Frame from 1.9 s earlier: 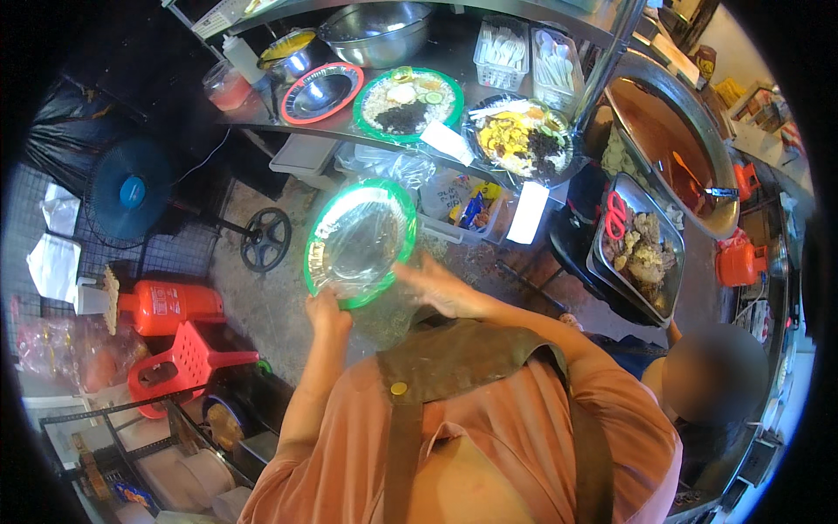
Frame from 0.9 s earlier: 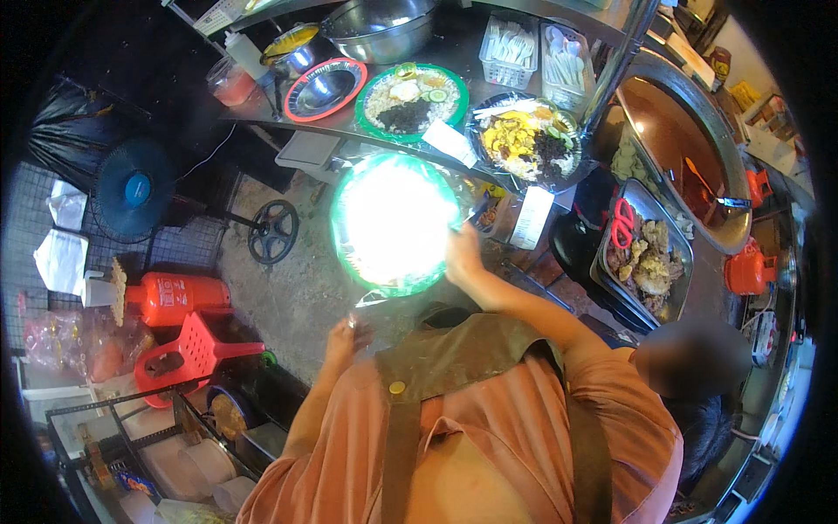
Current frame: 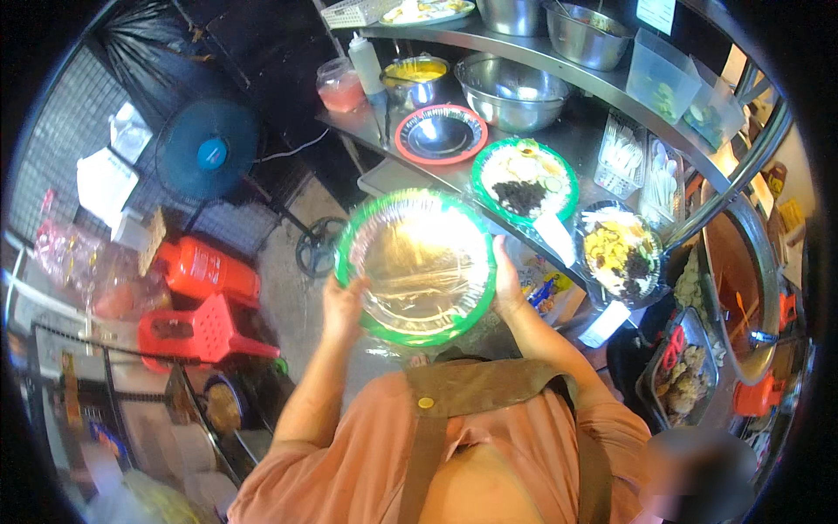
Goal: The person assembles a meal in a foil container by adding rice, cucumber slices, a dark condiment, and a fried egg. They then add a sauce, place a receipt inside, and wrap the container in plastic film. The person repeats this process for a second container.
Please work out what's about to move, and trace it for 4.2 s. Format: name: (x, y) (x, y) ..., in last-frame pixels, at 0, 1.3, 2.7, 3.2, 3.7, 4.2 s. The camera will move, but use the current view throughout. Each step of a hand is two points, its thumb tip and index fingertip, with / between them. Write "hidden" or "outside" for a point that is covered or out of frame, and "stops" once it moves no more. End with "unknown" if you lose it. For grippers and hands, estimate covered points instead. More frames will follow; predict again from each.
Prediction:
green-rimmed foil plate: (415, 267) (443, 139) (438, 144) stops
red-rimmed foil plate: (441, 134) (375, 128) (428, 138) stops
clear plastic film sleeve: (414, 278) (450, 157) hidden hidden hidden hidden
left hand: (361, 281)/(355, 270) (340, 136)/(334, 133) unknown
right hand: (498, 238)/(469, 231) (467, 152)/(470, 157) unknown

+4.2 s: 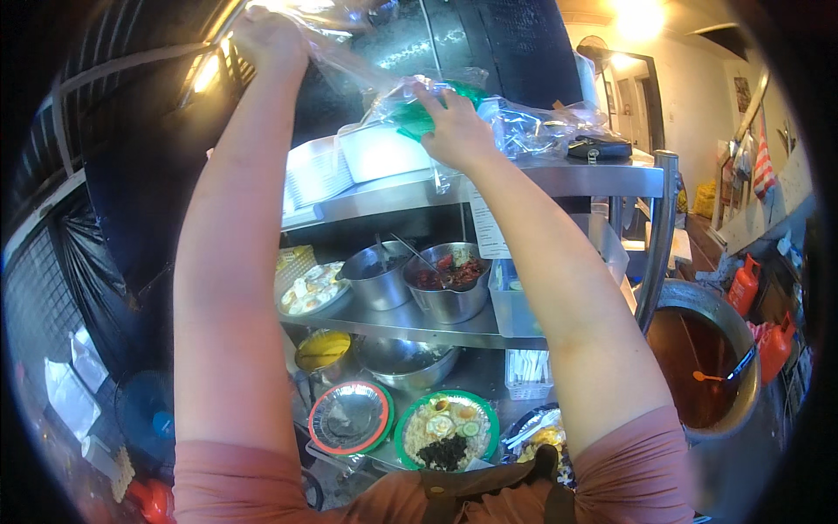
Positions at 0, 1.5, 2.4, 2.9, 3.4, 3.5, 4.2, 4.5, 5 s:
clear plastic film sleeve: (343, 59) outside outside outside outside outside outside outside outside
left hand: (273, 13)/(275, 14) outside outside outside outside outside outside outside outside
right hand: (428, 130)/(424, 82) outside outside outside outside outside outside outside outside

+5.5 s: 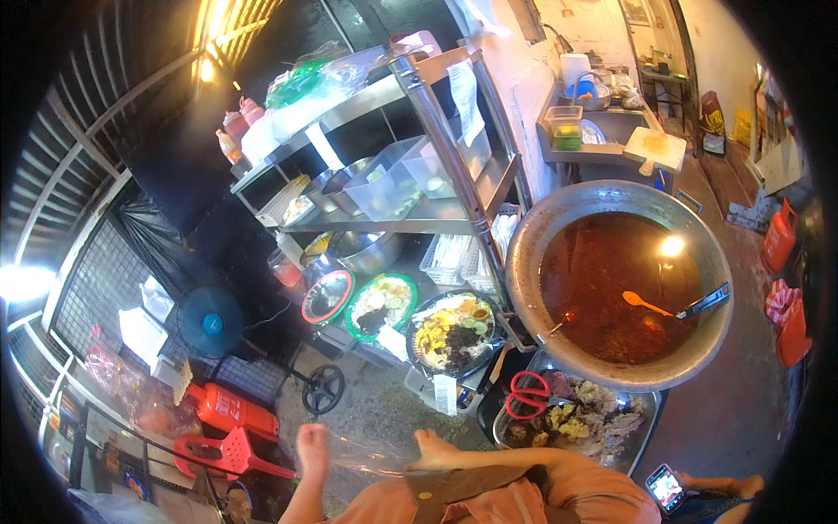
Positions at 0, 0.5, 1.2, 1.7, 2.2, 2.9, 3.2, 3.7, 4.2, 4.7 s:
red-rimmed foil plate: (327, 296) (327, 296) (327, 296) (321, 296) (278, 376) (288, 457) (317, 493) (305, 455) (313, 408) (279, 374)
clear plastic film sleeve: (367, 455) (359, 457) (322, 422) (336, 387) (337, 396) (376, 464) (376, 488) (327, 457) (318, 414) (307, 382)
left hand: (327, 429)/(328, 433) (327, 459)/(326, 452) (312, 375)/(313, 380) (316, 309)/(308, 310) (297, 353)/(315, 334) (323, 445)/(368, 430) (357, 477)/(387, 482) (329, 422)/(341, 422) (311, 422)/(322, 424) (287, 373)/(295, 371)
right hand: (409, 461)/(418, 442) (382, 440)/(384, 442) (330, 421)/(340, 422) (336, 375)/(350, 379) (334, 359)/(346, 361) (347, 458)/(363, 455) (337, 495)/(348, 486) (321, 473)/(321, 468) (260, 447)/(260, 443) (284, 461)/(294, 451)

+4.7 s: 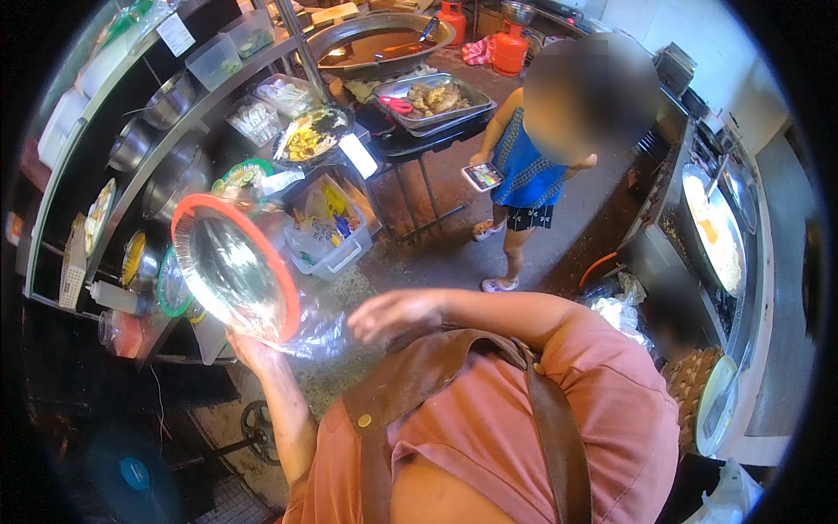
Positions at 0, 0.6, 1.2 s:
red-rimmed foil plate: (236, 269) (346, 297) (317, 273)
clear plastic film sleeve: (259, 286) (346, 297) (313, 285)
left hand: (235, 310)/(238, 302) (277, 322)/(282, 325) (250, 372)/(232, 365)
right hand: (367, 326)/(350, 323) (365, 257)/(366, 251) (316, 249)/(312, 240)

